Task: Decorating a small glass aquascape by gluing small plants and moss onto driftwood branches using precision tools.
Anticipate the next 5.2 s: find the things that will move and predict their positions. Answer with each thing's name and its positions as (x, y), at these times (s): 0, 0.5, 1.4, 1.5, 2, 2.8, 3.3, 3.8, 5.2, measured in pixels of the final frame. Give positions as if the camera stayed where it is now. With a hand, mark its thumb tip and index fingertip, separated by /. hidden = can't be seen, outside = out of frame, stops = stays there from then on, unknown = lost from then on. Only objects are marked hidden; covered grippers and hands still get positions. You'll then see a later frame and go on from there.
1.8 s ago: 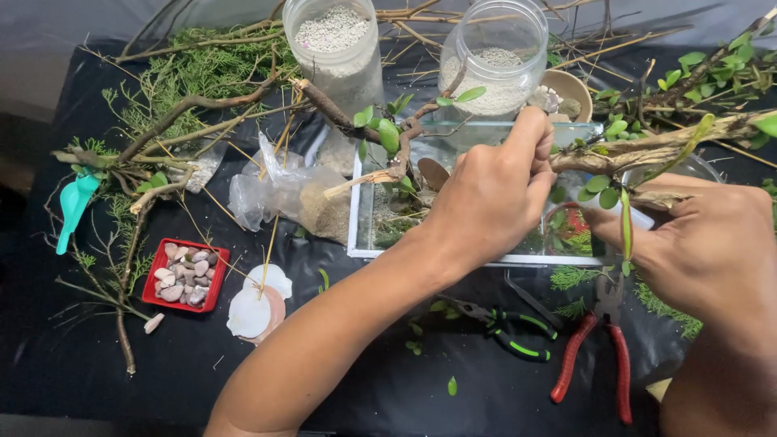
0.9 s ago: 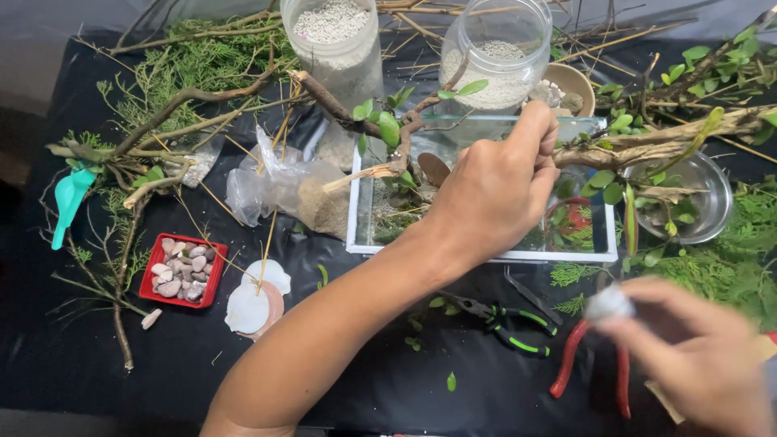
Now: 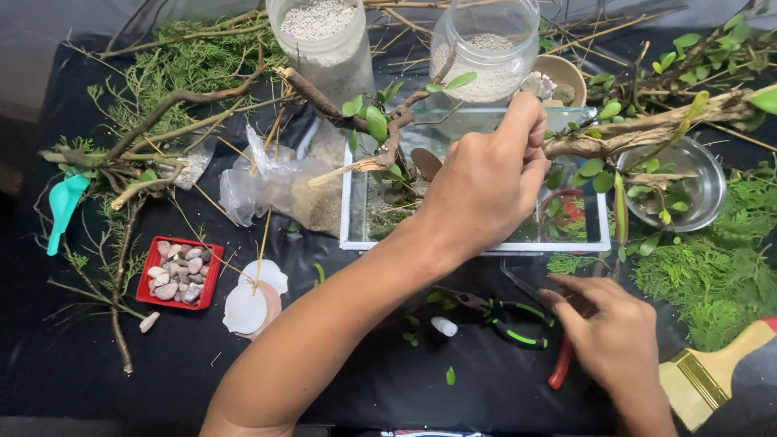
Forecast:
curved metal tweezers: (526, 288) (522, 288) (615, 247) (605, 233) (592, 213) (586, 210) (585, 209) (585, 204) (577, 196)
left hand: (533, 160)/(531, 148) (533, 158)/(533, 146) (534, 157)/(534, 148) (536, 157)/(534, 148) (537, 158)/(535, 146) (536, 156)/(534, 147) (537, 157)/(535, 147) (555, 153)/(539, 143) (518, 174)/(563, 118)
right hand: (545, 296)/(553, 278) (532, 299)/(536, 293) (603, 223)/(613, 253) (603, 215)/(624, 273) (592, 202)/(598, 227) (592, 206)/(592, 226) (591, 204)/(590, 216) (589, 202)/(590, 218) (588, 200)/(591, 212)

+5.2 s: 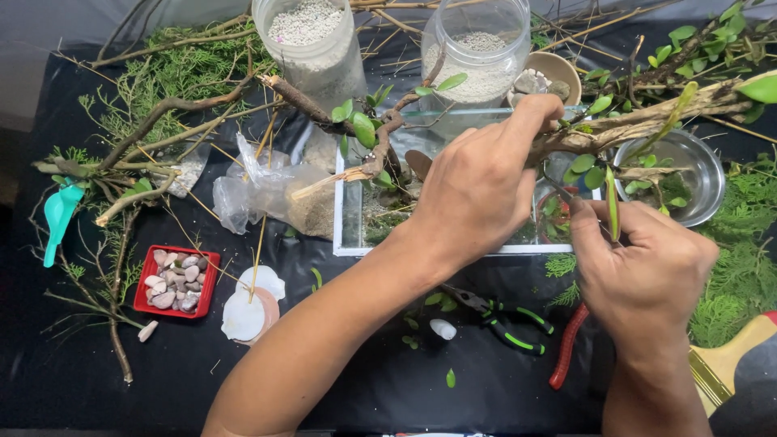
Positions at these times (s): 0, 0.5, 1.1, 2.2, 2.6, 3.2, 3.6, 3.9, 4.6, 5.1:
curved metal tweezers: (568, 197) (565, 194) (568, 194) (569, 195) (568, 197) (575, 199) (574, 198) (572, 198) (629, 246) (551, 311)
left hand: (508, 176)/(551, 118) (505, 174)/(554, 103) (507, 168)/(554, 107) (516, 166)/(558, 111) (529, 162)/(560, 113) (536, 153)/(565, 115) (516, 151)/(563, 115) (519, 151)/(564, 115) (506, 147)/(557, 105) (520, 167)/(544, 143)
right hand: (581, 199)/(584, 211) (582, 199)/(584, 216) (584, 198)/(587, 232) (587, 201)/(582, 221) (585, 199)/(588, 226) (591, 199)/(592, 218) (590, 198)/(592, 228) (586, 195)/(599, 241) (651, 248)/(646, 249) (557, 323)/(558, 312)

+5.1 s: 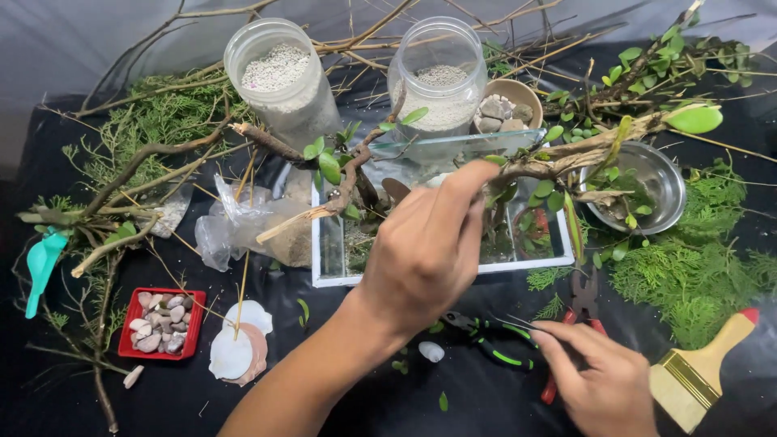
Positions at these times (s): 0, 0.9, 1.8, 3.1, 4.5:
curved metal tweezers: (532, 327) (493, 335) (487, 338) (480, 352) (506, 342)
small green leaf sprig: (435, 325) (435, 325) (420, 323) (417, 321) (440, 334)
left hand: (477, 194)/(493, 172) (384, 328)/(386, 326) (406, 330)/(392, 317) (416, 327)/(398, 309) (446, 346)/(428, 317)
right hand: (538, 337)/(538, 326) (491, 346)/(500, 333) (490, 351)/(496, 343) (498, 358)/(505, 348) (525, 339)/(525, 343)

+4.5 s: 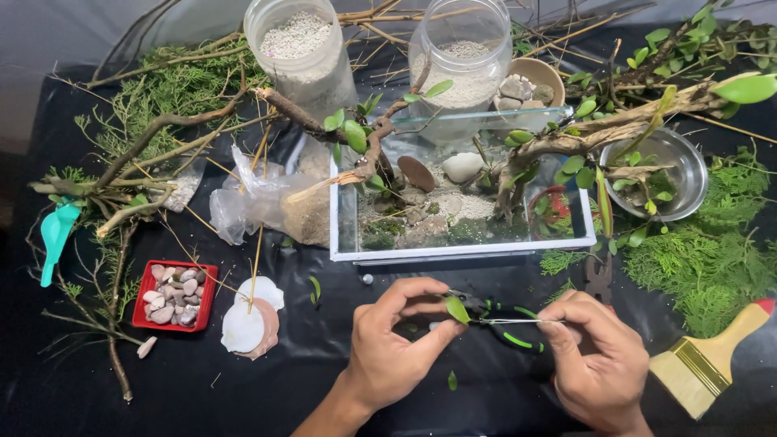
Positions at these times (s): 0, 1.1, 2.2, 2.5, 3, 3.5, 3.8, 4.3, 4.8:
curved metal tweezers: (522, 320) (531, 314) (536, 317) (531, 316) (512, 340) (492, 301) (494, 277) (423, 261) (433, 269)
small green leaf sprig: (458, 310) (453, 313) (486, 316) (481, 314) hidden hidden hidden (481, 319) (482, 314)
left hand: (462, 322)/(445, 293) (456, 323)/(438, 309) (481, 324)/(478, 298) (473, 322)/(471, 302) (506, 357)/(509, 350) (498, 319)/(487, 333) (506, 307)/(490, 317) (434, 265)/(355, 240) (451, 278)/(365, 249)
right hand: (543, 317)/(542, 322) (550, 315)/(548, 316) (556, 312)/(554, 319) (554, 316)/(551, 316) (518, 346)/(510, 331) (494, 339)/(503, 329) (500, 309)/(514, 304) (486, 324)/(497, 307) (492, 314)/(505, 287)

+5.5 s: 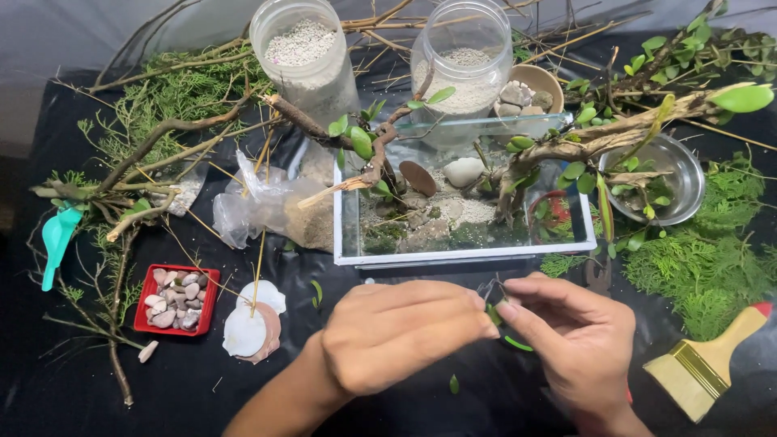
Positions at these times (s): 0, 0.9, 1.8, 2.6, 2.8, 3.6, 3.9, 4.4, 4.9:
small white glue bottle: (444, 335) (444, 335) (444, 335) (444, 335) (444, 335) (451, 335) (514, 338) (627, 244) (610, 257)
left hand: (461, 337)/(487, 325) (479, 334)/(485, 330) (478, 321)/(487, 328) (524, 210)/(567, 230) (515, 208)/(557, 229) (490, 216)/(540, 212) (491, 221)/(530, 223) (489, 217)/(516, 224) (443, 202)/(494, 182)
right hand: (503, 309)/(511, 286) (509, 303)/(518, 279) (505, 306)/(510, 276) (494, 329)/(496, 323) (462, 342)/(464, 324) (442, 338)/(442, 326) (508, 351)/(498, 320) (604, 251)/(619, 231) (590, 265)/(606, 249)

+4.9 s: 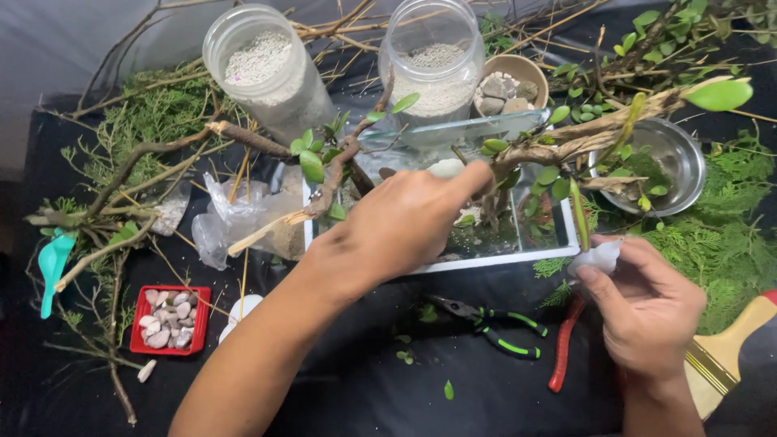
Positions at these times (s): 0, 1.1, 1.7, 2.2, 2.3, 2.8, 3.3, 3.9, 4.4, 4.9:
small white glue bottle: (596, 259) (582, 279) (583, 279) (597, 302) (595, 313) (504, 277) (498, 293) stops
curved metal tweezers: hidden hidden hidden (442, 213) (445, 225) (468, 296) (465, 328) (454, 332) (464, 331) (462, 328)
small green leaf sprig: hidden hidden hidden (488, 228) (504, 243) (505, 281) (522, 320) (517, 316) (493, 315) (478, 329)
left hand: (417, 211)/(469, 187) (428, 209)/(461, 196) (438, 197)/(468, 181) (444, 215)/(459, 218) (454, 241)/(466, 246) (424, 299)/(434, 310) (447, 327)/(413, 333) (439, 350)/(412, 355) (426, 389)/(449, 380) (431, 364)/(454, 365)
right hand: (579, 266)/(596, 248) (571, 282)/(585, 261) (570, 285)/(585, 264) (580, 302)/(590, 290) (572, 307)/(586, 303) (500, 283)/(514, 269) (561, 323)/(604, 300) (524, 305)/(537, 310) (508, 322)/(517, 313) (513, 336)/(492, 318)

